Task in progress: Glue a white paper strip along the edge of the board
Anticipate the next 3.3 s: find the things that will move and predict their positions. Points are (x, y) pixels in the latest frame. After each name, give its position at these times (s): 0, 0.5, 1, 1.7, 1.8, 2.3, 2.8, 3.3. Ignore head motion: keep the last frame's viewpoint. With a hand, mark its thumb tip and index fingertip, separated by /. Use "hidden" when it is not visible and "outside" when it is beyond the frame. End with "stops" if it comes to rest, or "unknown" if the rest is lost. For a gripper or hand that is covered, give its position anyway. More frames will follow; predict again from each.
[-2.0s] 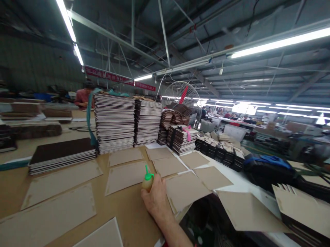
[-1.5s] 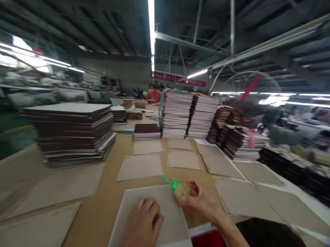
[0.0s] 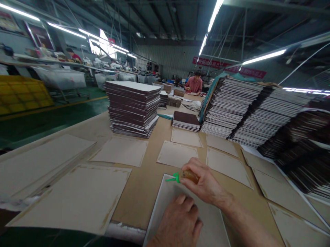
glue squeeze bottle with green nozzle: (189, 177) (184, 173) (185, 174) (189, 172) (186, 172) (204, 173) (235, 182) (240, 184)
right hand: (183, 177)/(183, 177) (174, 179)/(179, 177) (175, 179)/(180, 178) (179, 176)/(184, 177) (177, 176)/(182, 176) (195, 177)/(200, 178) (223, 183)/(228, 187) (229, 184)/(234, 188)

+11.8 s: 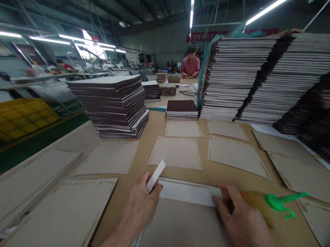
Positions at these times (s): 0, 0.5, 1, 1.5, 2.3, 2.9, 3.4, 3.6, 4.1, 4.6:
white paper strip: (155, 176) (156, 177) (157, 179) (158, 180) (162, 177) (175, 228) (176, 230) (177, 231) (178, 218) (177, 216)
left hand: (159, 183)/(158, 181) (158, 182)/(157, 177) (157, 182)/(156, 177) (158, 182)/(157, 178) (154, 183)/(158, 189) (147, 241)/(169, 213) (150, 243)/(168, 221) (151, 245)/(168, 223) (154, 238)/(165, 194) (156, 236)/(163, 193)
right hand: (220, 195)/(217, 190) (216, 191)/(216, 188) (217, 189)/(219, 189) (215, 189)/(220, 192) (220, 196)/(213, 200) (206, 213)/(200, 194) (196, 221)/(177, 193) (195, 220)/(176, 193) (191, 216)/(177, 194) (192, 214)/(178, 193)

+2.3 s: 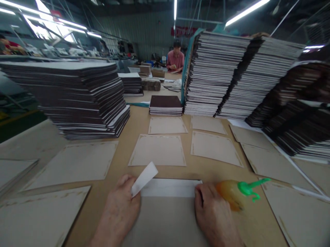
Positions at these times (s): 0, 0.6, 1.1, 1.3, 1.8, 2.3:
white paper strip: (144, 179) (158, 230) (159, 233) (160, 233) (161, 220) (161, 217)
left hand: (135, 187)/(140, 192) outside/(152, 216) outside/(151, 225) outside/(151, 226) outside/(148, 197) (137, 244)/(146, 196)
right hand: (202, 190)/(196, 195) (188, 210)/(184, 191) (180, 219)/(161, 193) (179, 217)/(160, 193) (175, 214)/(160, 195) (176, 212)/(161, 193)

